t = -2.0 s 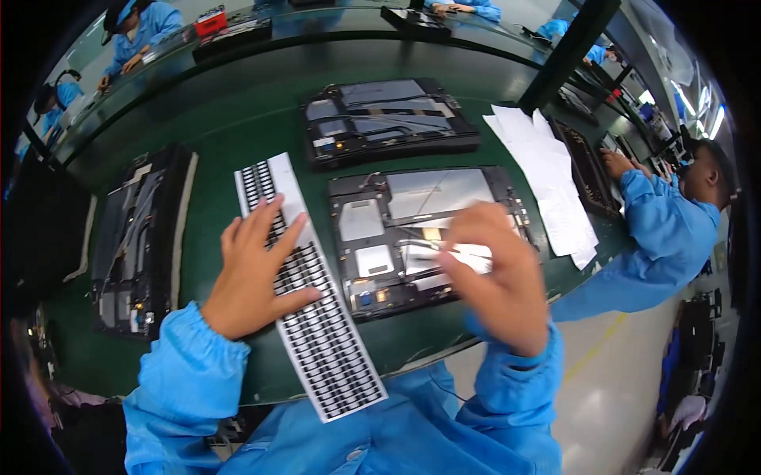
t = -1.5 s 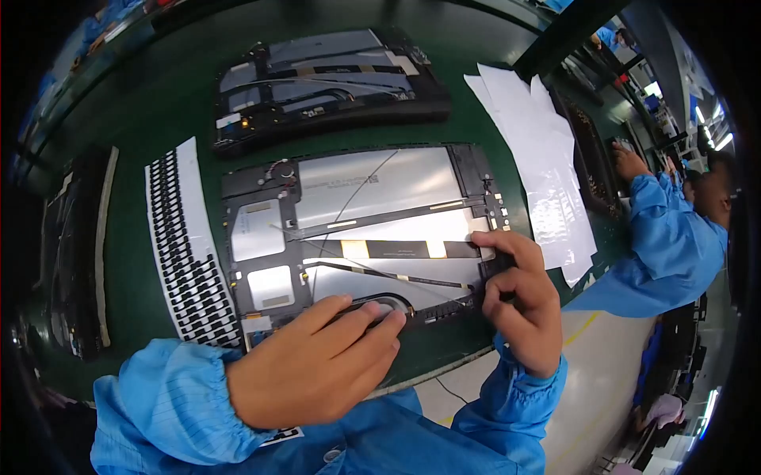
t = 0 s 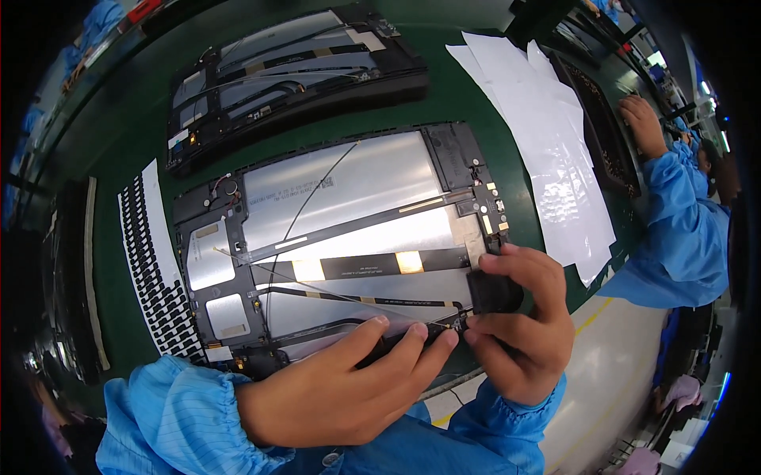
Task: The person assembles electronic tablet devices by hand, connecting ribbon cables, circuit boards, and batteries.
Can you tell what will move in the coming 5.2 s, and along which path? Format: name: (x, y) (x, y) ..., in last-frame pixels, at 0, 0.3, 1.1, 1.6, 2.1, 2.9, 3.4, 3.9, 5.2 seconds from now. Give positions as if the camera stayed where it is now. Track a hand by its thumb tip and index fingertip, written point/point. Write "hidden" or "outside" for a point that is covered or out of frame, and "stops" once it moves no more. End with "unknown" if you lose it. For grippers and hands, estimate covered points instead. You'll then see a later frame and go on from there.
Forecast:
open tablet assembly with silver battery: (342, 243) (338, 244) (345, 255) (344, 245) (338, 250) (406, 241) (394, 236) (391, 235) (369, 235)
left hand: (396, 382)/(414, 356) (392, 382)/(410, 357) (381, 376)/(393, 364) (383, 379)/(396, 362) (388, 374)/(400, 364) (419, 338)/(447, 328) (413, 338)/(428, 328) (419, 341)/(433, 331) (421, 336)/(437, 328)
right hand: (474, 337)/(478, 326) (469, 328)/(482, 314) (471, 322)/(482, 295) (459, 323)/(473, 295) (459, 315)/(474, 294) (466, 338)/(481, 328) (443, 342)/(455, 334) (441, 343)/(454, 336) (447, 349)/(458, 340)

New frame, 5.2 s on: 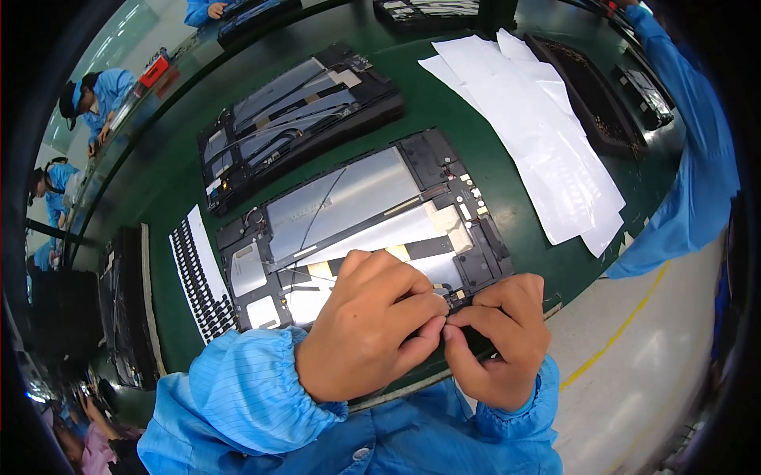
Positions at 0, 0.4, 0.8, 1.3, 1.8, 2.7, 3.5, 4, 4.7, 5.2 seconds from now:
open tablet assembly with silver battery: (359, 237) (359, 236) (358, 235) (356, 237) (359, 236) (363, 239) (353, 248) stops
left hand: (427, 323)/(437, 313) (428, 321)/(436, 313) (428, 322)/(435, 313) (427, 323)/(437, 313) (430, 320)/(439, 311) (436, 318)/(440, 311) (410, 344)/(440, 321) stops
right hand: (456, 334)/(460, 323) (455, 327)/(459, 319) (454, 325)/(459, 317) (452, 327)/(459, 321) (467, 328)/(471, 322) (571, 166)/(572, 150) (467, 322)/(472, 317) (481, 321)/(478, 310) (477, 320)/(474, 305) (479, 314)/(485, 284)

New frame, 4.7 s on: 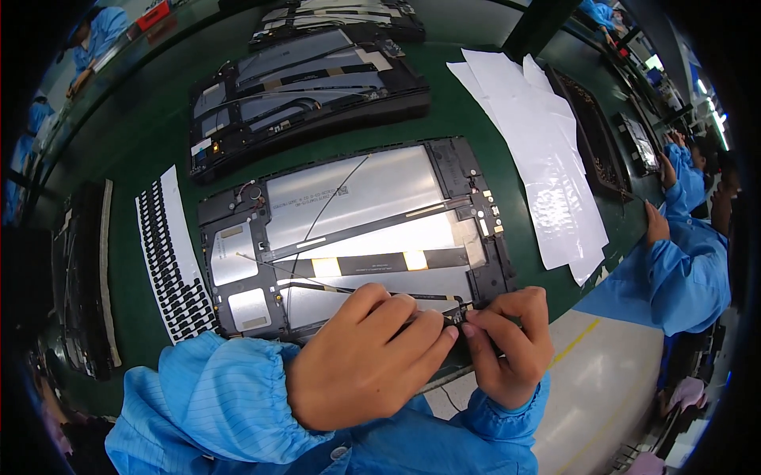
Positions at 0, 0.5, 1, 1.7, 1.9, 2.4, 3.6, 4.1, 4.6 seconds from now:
open tablet assembly with silver battery: (351, 243) (350, 242) (349, 239) (351, 237) (353, 235) (347, 234) (351, 251) (349, 256) (112, 284)
left hand: (416, 355)/(447, 331) (411, 354)/(443, 326) (408, 355)/(442, 326) (410, 358)/(442, 328) (410, 355)/(441, 325) (390, 342)/(435, 317) (303, 376)/(229, 252) (301, 381)/(226, 259) (201, 463)/(61, 360)
right hand: (470, 330)/(475, 316) (474, 324)/(487, 297) (467, 324)/(477, 302) (464, 325)/(475, 300) (465, 321)/(476, 299) (459, 302)/(472, 287) (443, 331)/(499, 239) (455, 334)/(503, 235) (575, 213)/(544, 36)

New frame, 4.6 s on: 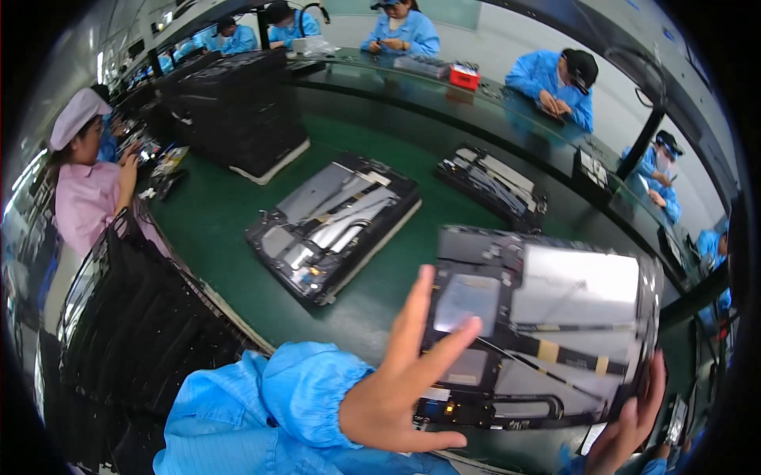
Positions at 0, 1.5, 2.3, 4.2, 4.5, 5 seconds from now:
open tablet assembly with silver battery: (541, 332) (342, 208) stops
open tablet assembly with silver battery: (493, 188) (467, 172) (463, 130) (537, 366) (530, 372) (530, 367)
white sheet of black stickers: (442, 316) (442, 316) (442, 316) (433, 357) (433, 345) (433, 345)
left hand: (455, 426)/(461, 310) (322, 153)/(317, 98) (419, 121)/(402, 91) (439, 359)/(463, 329) (450, 392)/(483, 376) (450, 406)/(481, 406)
right hand: (632, 397)/(655, 352) (512, 181)/(515, 188) (525, 153)/(522, 155) (469, 349)/(474, 348) (536, 438)/(538, 434) (514, 428)/(519, 428)

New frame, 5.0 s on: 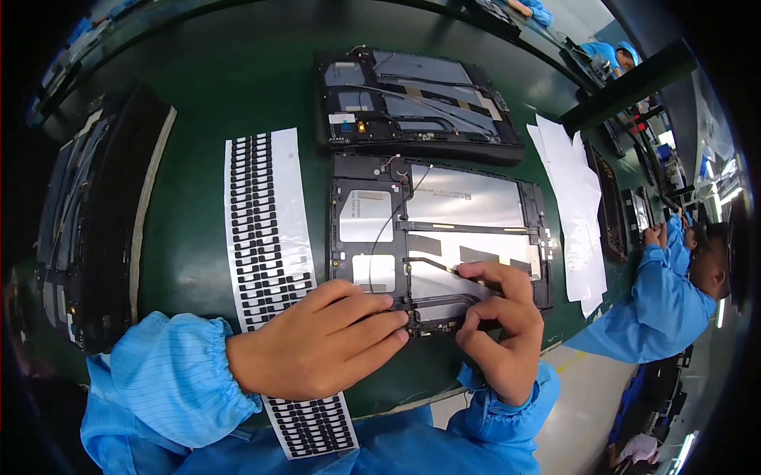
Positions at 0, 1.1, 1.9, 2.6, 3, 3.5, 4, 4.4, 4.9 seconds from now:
white sheet of black stickers: (277, 291) (277, 291) (277, 291) (277, 291) (289, 315) (285, 313) (288, 315) (285, 312) (248, 256)
left hand: (361, 351)/(398, 335) (381, 370)/(404, 355) (392, 368)/(416, 350) (402, 367)/(427, 343) (283, 287)/(301, 243) (278, 285)/(297, 246) (282, 288)/(307, 250) (280, 287)/(302, 250) (361, 351)/(416, 316)
right hand: (464, 336)/(470, 332) (463, 332)/(470, 331) (459, 339)/(464, 329) (462, 343)/(459, 325) (354, 315)/(356, 305) (292, 284)/(301, 259) (307, 284)/(310, 271) (296, 291)/(299, 282) (540, 328)/(543, 325)

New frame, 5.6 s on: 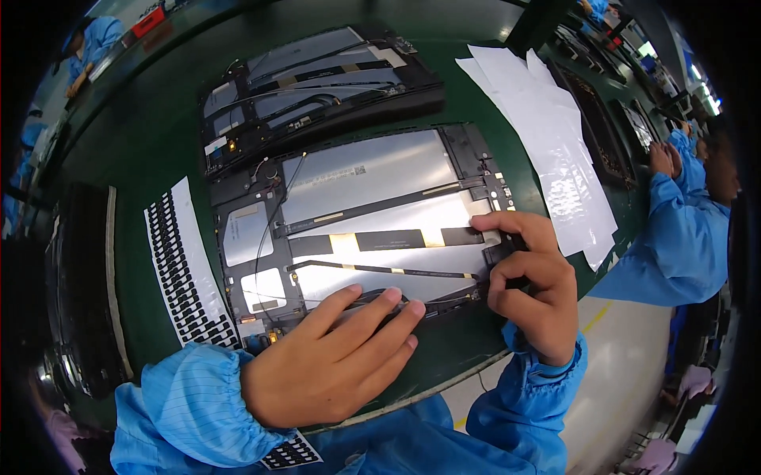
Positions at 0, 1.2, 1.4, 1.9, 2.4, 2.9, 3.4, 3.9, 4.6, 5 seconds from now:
open tablet assembly with silver battery: (360, 235) (364, 236) (361, 237) (360, 235) (358, 231) (363, 222) (378, 210) stops
left hand: (376, 366)/(404, 342) (425, 357)/(442, 330) (423, 357)/(440, 330) (423, 364)/(439, 339) (416, 361)/(439, 339) (393, 350)/(427, 333) (446, 305)/(478, 286) (447, 300)/(466, 289) (446, 308)/(493, 284) (440, 308)/(482, 296)
right hand: (496, 300)/(497, 296) (503, 302)/(502, 294) (499, 313)/(500, 295) (496, 308)/(497, 296) (484, 295)/(493, 283) (493, 290)/(505, 280) (492, 300)/(507, 295) (475, 304)/(486, 295) (468, 309)/(480, 297) (475, 313)/(487, 304)

